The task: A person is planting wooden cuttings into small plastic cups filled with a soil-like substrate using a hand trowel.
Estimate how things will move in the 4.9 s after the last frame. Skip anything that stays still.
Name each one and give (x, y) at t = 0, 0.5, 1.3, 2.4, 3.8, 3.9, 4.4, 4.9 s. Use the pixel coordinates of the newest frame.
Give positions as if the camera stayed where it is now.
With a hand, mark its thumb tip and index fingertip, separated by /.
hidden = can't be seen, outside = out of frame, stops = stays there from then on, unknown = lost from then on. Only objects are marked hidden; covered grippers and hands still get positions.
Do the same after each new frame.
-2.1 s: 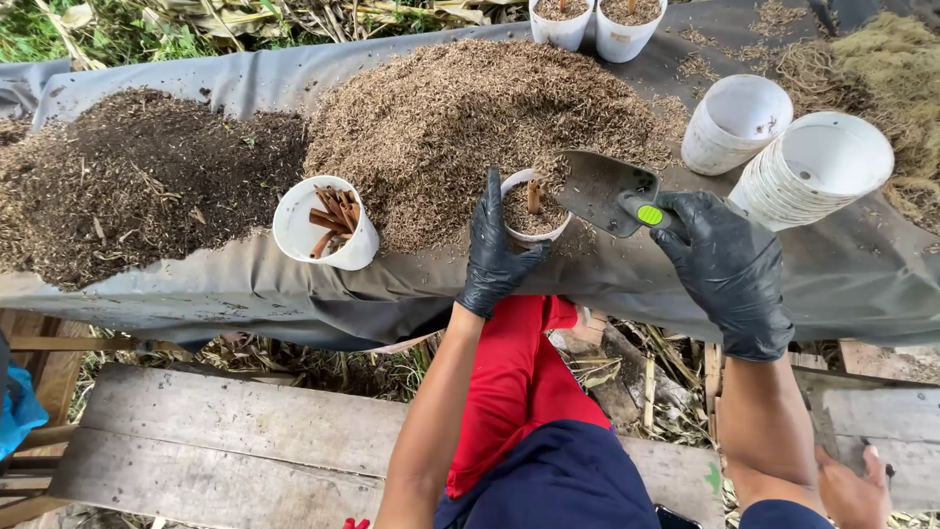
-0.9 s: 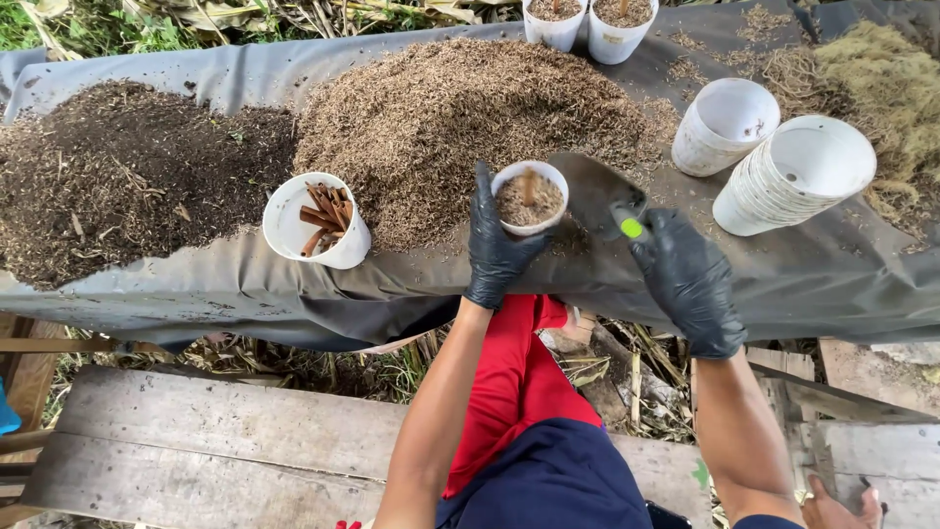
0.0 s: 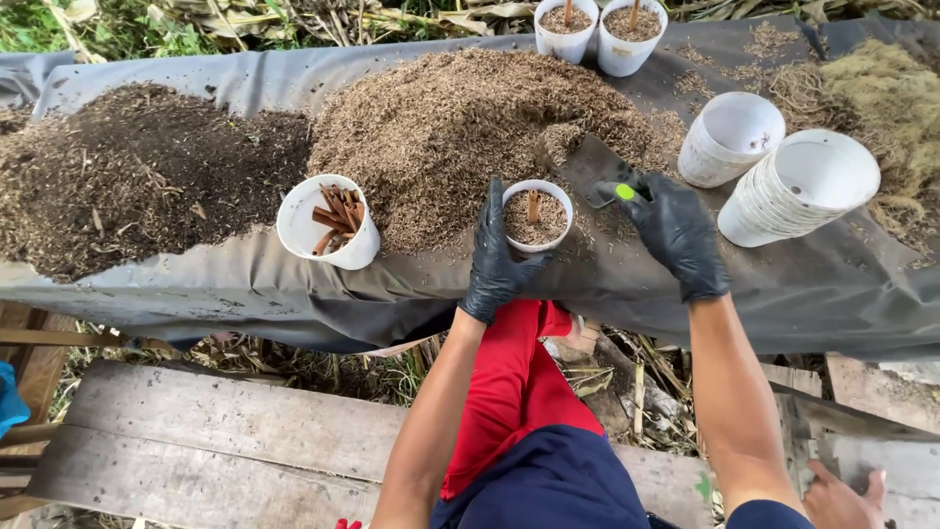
hand trowel with black and green handle: (620, 188) (635, 221) (653, 233) (650, 225) (646, 236) (653, 230) (658, 193) (657, 196)
left hand: (559, 251)/(494, 181) (556, 245)/(493, 184) (565, 251)/(497, 183) (560, 251)/(505, 186) (567, 246)/(518, 177) (565, 246)/(521, 181) (557, 248)/(528, 191) (540, 241)/(505, 188)
right hand: (615, 204)/(629, 188) (645, 232)/(658, 210) (670, 244)/(678, 217) (665, 222)/(688, 222) (648, 252)/(662, 234) (651, 242)/(665, 228) (659, 200)/(676, 197) (591, 220)/(605, 190)

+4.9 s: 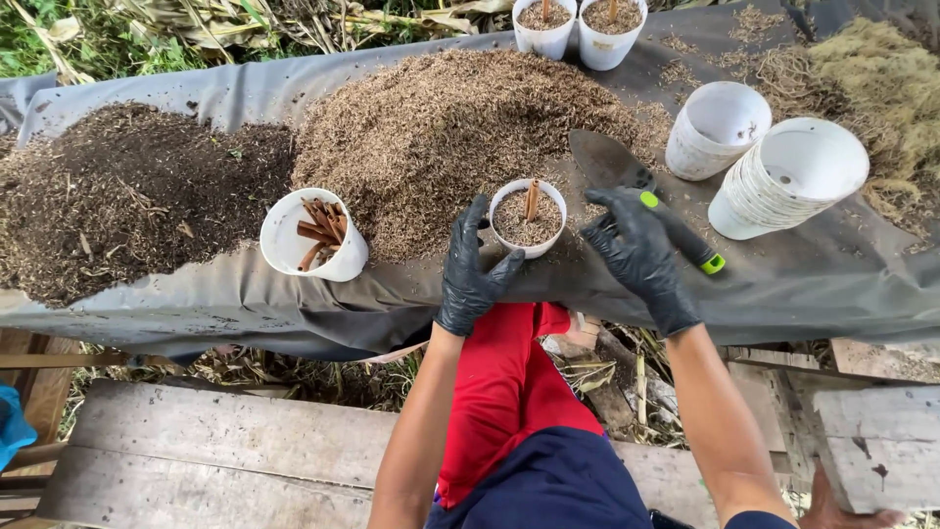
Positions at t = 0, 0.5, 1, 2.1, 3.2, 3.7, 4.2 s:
white plastic cup with substrate and cutting: (527, 219) (527, 219) (528, 217) (511, 209) (512, 214) (507, 219) (499, 220)
left hand: (524, 248)/(485, 196) (520, 242)/(489, 194) (523, 239)/(490, 190) (539, 253)/(463, 178) (534, 244)/(468, 186) (531, 251)/(463, 191) (524, 250)/(456, 191)
right hand: (575, 224)/(588, 192) (541, 234)/(553, 185) (551, 214)/(559, 187) (461, 33)/(465, 29) (449, 68)/(476, 87) (518, 77)/(486, 61) (492, 90)/(439, 82)

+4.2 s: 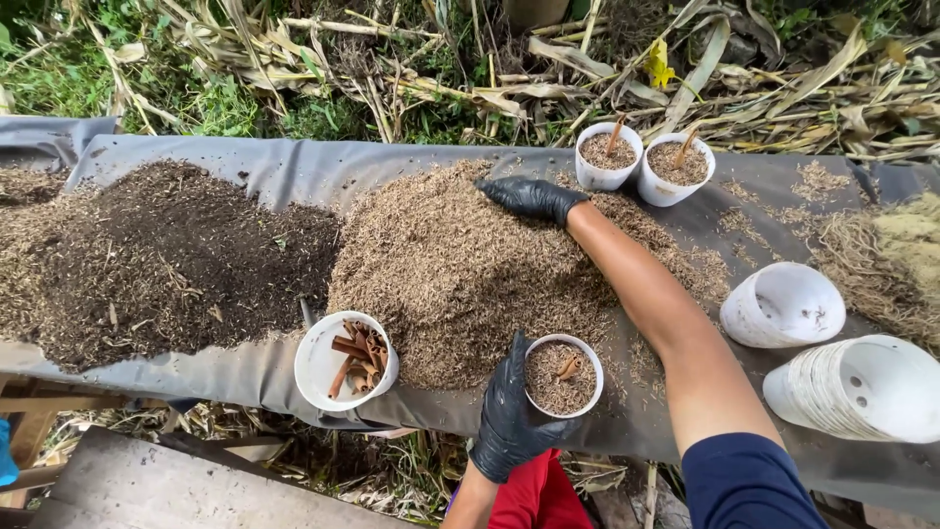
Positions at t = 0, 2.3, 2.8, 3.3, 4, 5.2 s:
right hand: (552, 202)/(500, 188) (528, 186)/(479, 176) (560, 194)/(497, 171) (515, 180)/(519, 182) (510, 195)/(544, 207) (552, 204)/(566, 214)

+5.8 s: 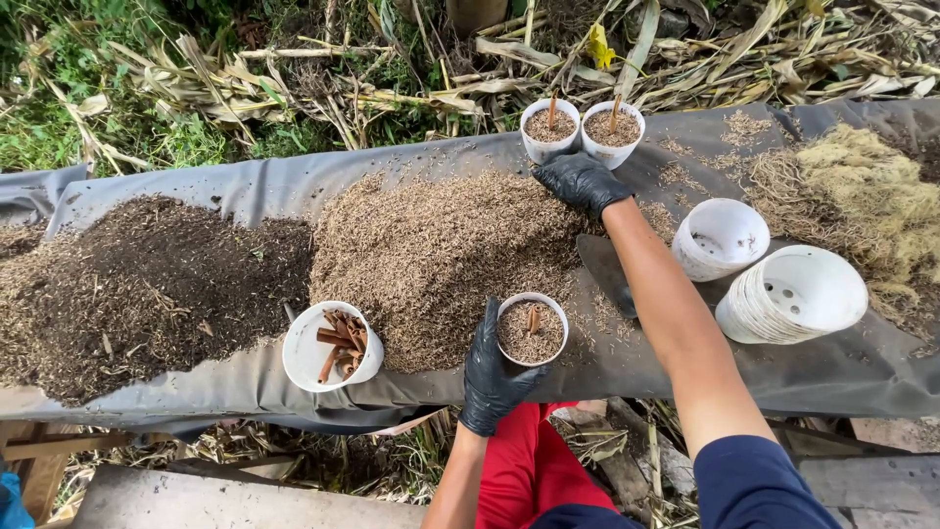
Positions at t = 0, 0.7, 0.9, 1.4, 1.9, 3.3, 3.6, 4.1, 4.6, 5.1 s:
right hand: (531, 172)/(540, 183) (524, 174)/(534, 178) (515, 175)/(530, 179) (497, 170)/(524, 181) (529, 180)/(544, 191) (573, 316)/(568, 287) (579, 340)/(578, 293) (577, 346)/(565, 302) (589, 341)/(592, 292) (603, 340)/(587, 290)

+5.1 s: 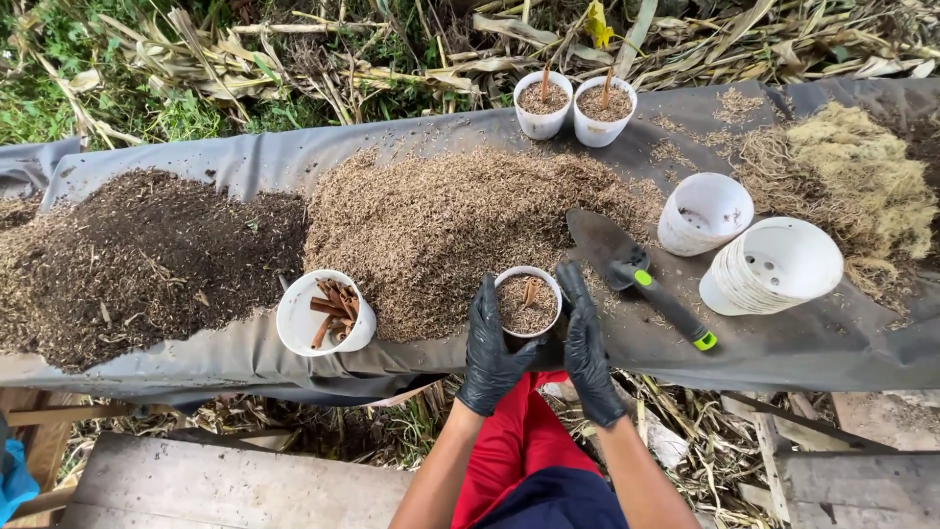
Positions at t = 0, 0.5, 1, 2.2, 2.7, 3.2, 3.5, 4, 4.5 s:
white plastic cup with substrate and cutting: (526, 303) (528, 303) (525, 303) (516, 210) (481, 104) (488, 129) (490, 127) (491, 119) (490, 116)
left hand: (544, 335)/(490, 274) (547, 337)/(503, 276) (553, 338)/(485, 261) (490, 217)/(495, 190) (456, 88)/(466, 97) (469, 128)/(475, 132) (470, 147)/(467, 122) (486, 122)/(464, 92) (510, 127)/(461, 70)
right hand: (585, 308)/(572, 261) (575, 308)/(563, 270) (579, 310)/(570, 268) (587, 285)/(585, 256) (568, 297)/(565, 285) (579, 297)/(571, 289) (576, 299)/(568, 291) (572, 298)/(562, 291) (561, 302)/(552, 294)

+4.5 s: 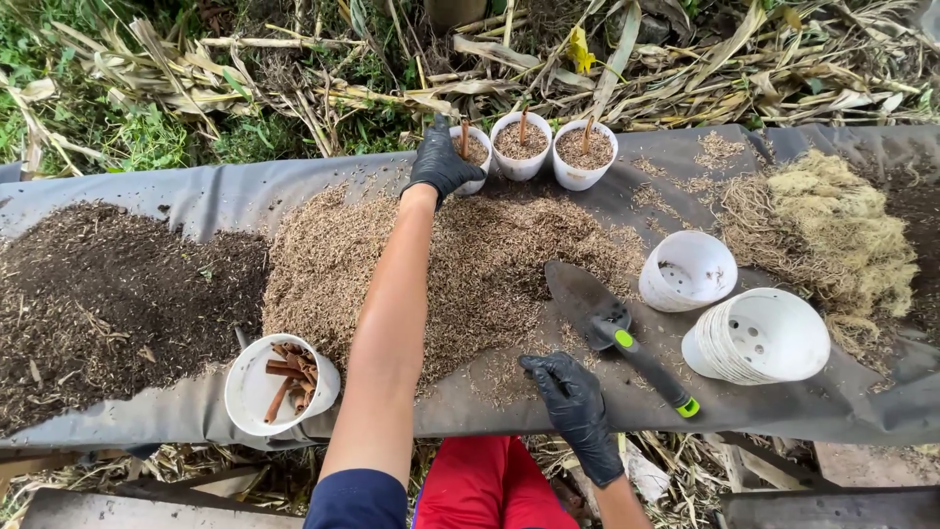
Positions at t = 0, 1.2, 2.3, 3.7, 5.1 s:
white plastic cup with substrate and cutting: (520, 145) (520, 145) (520, 145) (515, 168) (517, 168)
left hand: (486, 172)/(435, 110) (479, 189)/(453, 144) (494, 330)/(477, 287) (455, 381)/(424, 350) (452, 383)/(419, 355)
right hand: (536, 369)/(527, 359) (529, 373)/(520, 361) (550, 231)/(551, 229) (535, 166)/(532, 165) (501, 194)/(537, 132)

